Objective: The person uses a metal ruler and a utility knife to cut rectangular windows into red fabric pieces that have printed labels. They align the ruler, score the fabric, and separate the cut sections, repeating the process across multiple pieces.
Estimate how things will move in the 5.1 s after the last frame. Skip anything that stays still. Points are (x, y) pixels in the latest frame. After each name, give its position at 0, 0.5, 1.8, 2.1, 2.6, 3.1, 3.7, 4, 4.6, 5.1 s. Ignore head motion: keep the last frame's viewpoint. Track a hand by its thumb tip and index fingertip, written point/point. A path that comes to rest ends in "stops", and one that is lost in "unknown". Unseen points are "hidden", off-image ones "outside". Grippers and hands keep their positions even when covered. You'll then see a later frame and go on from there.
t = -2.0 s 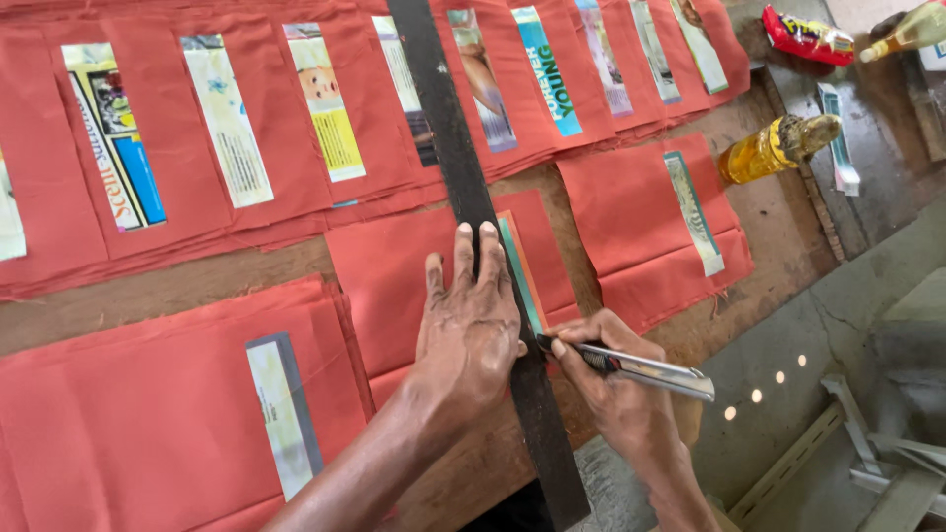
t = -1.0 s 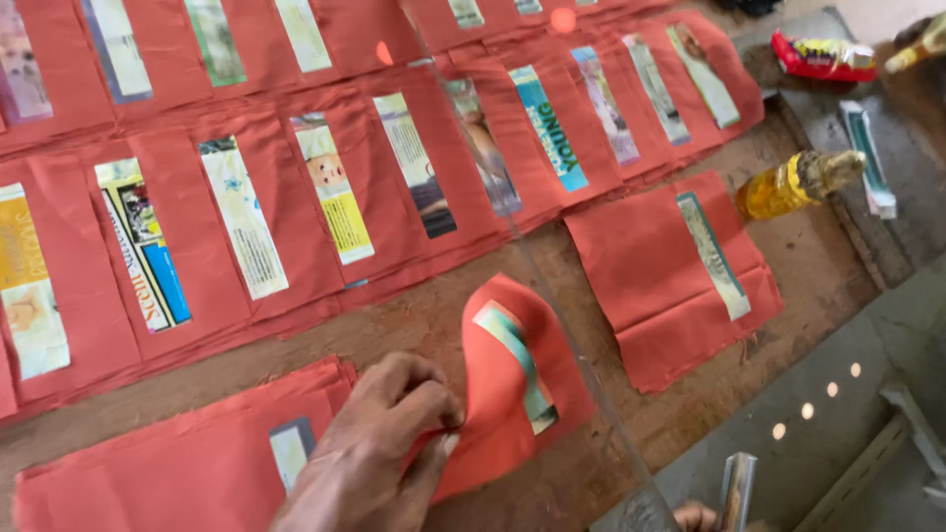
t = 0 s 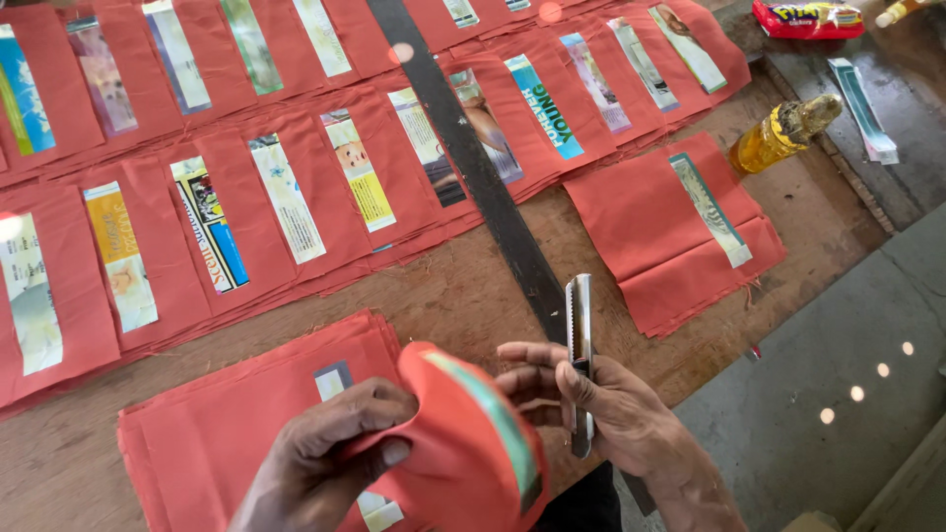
silver utility knife: (581, 362) (618, 351) (672, 303) (788, 174) (762, 227) (752, 240) (521, 410) (503, 408) (474, 409) (611, 415)
red fabric piece with green label: (466, 440) (479, 403) (538, 329) (661, 242) (650, 224) (676, 230) stops
red fabric piece with grey-white label: (244, 436) (244, 436) (244, 436) (244, 436) (244, 436) (244, 436) (276, 450) (286, 462) (215, 478) (404, 386)
left hand: (396, 459)/(400, 435) (389, 387)/(357, 331) (494, 370)/(494, 258) (624, 292)/(582, 195) (624, 265)/(579, 188) (575, 303)/(570, 240) (424, 456)/(397, 429) (408, 438)/(398, 433) (181, 448)/(185, 435) (490, 371)/(482, 353)
right hand: (571, 366)/(509, 355) (567, 377)/(558, 354) (623, 325)/(629, 307) (755, 203)/(764, 200) (745, 229)/(751, 209) (723, 247)/(727, 222) (491, 427)/(475, 401) (472, 430)/(456, 410) (449, 437)/(432, 418) (580, 426)/(573, 399)

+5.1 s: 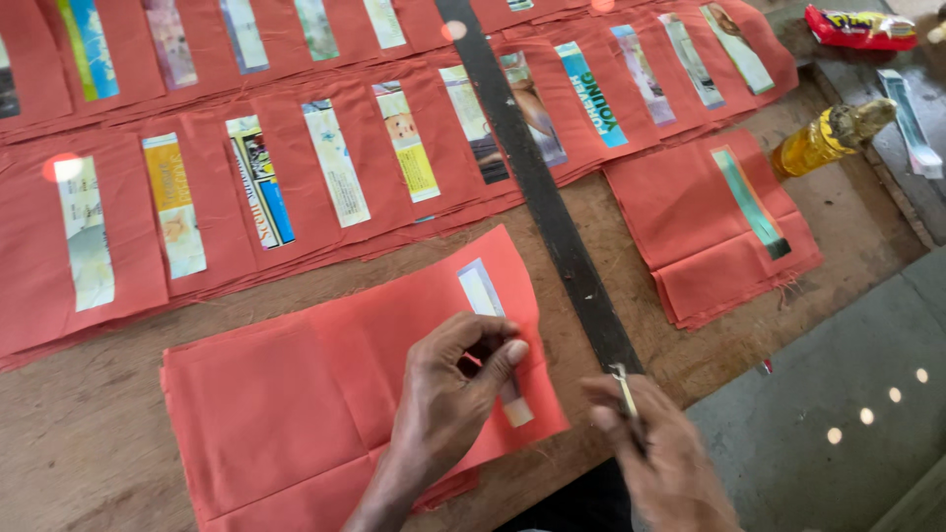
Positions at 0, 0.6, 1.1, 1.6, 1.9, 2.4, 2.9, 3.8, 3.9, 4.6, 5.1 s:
long dark metal ruler: (557, 229) (547, 238) (559, 223) (560, 212) (569, 214) (512, 241) (505, 240) stops
silver utility knife: (630, 406) (721, 447) (810, 454) (810, 449) (832, 436) (705, 490) (662, 489) (649, 488) stops
red fabric piece with grey-white label: (436, 352) (448, 354) (506, 322) (498, 307) (503, 307) stops
left hand: (516, 348)/(509, 331) (469, 382)/(452, 311) (549, 328)/(529, 257) (512, 316)/(491, 243) (514, 314)/(493, 241) (492, 274)/(474, 212) (506, 288)/(494, 231) (510, 293)/(498, 239) (510, 292)/(498, 238) (524, 302)/(500, 237) (533, 316)/(500, 236)
right hand: (598, 414)/(591, 388) (690, 458)/(678, 445) (757, 481)/(725, 441) (742, 469)/(712, 441) (786, 467)/(743, 434) (629, 491)/(610, 457) (583, 477)/(569, 455) (584, 478)/(570, 460) (594, 475)/(582, 456) (617, 484)/(593, 469) (620, 493)/(602, 480)

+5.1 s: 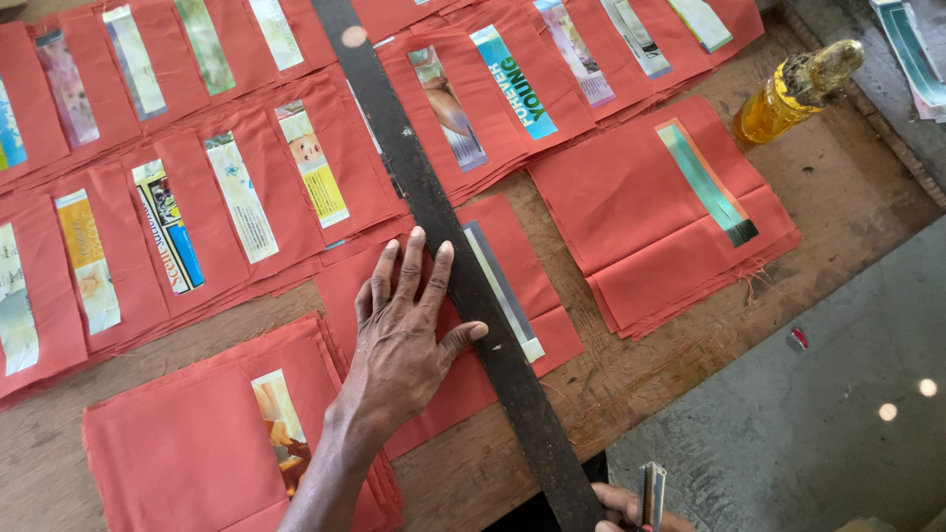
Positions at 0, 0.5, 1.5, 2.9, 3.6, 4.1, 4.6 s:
long dark metal ruler: (448, 244) (448, 244) (450, 245) (461, 220) stops
silver utility knife: (650, 498) (650, 497) (656, 493) (577, 225) (573, 221) (562, 211) (578, 238)
left hand: (484, 330)/(444, 248) (485, 332)/(443, 247) (495, 342)/(447, 244) (526, 345)/(486, 245) (529, 347)/(491, 243) (521, 335)/(493, 247) (510, 328)/(493, 252)
right hand: (619, 498)/(602, 483) (612, 495)/(607, 481) (617, 499)/(610, 477) (511, 230)/(513, 226) (505, 229)/(508, 228) (502, 229)/(511, 228) (515, 251)/(521, 249)

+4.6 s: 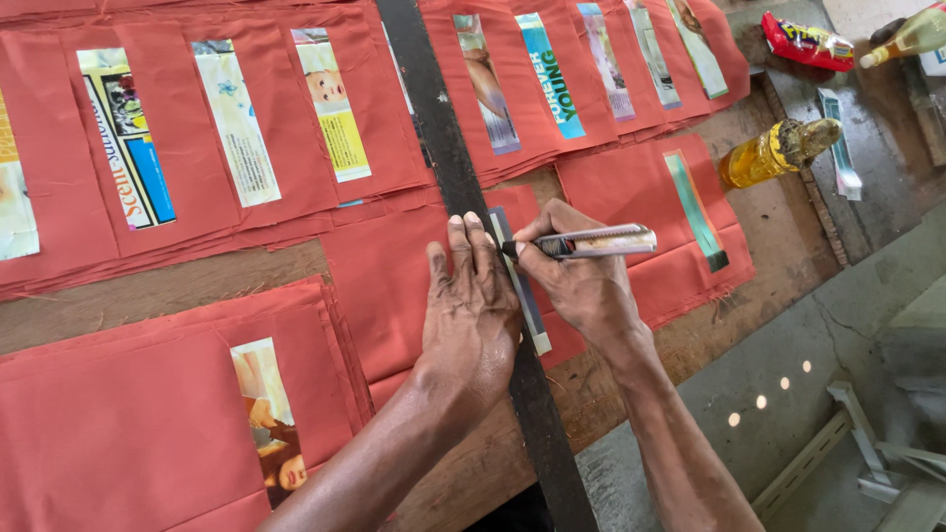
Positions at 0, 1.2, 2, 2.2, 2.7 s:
long dark metal ruler: (464, 202) (467, 227) (470, 230) (469, 241) (479, 240)
silver utility knife: (584, 244) (698, 439) (645, 454) (628, 466) (615, 425)
red fabric piece with grey-white label: (446, 303) (446, 303) (408, 300) (373, 345) (446, 411)
left hand: (495, 321)/(489, 243) (495, 324)/(455, 223) (331, 304)/(325, 282) (288, 326)/(301, 287) (322, 375)/(342, 314)
right hand: (519, 246)/(526, 245) (621, 411)/(614, 423) (592, 468)/(572, 454) (580, 462)/(565, 454) (563, 453)/(560, 406)

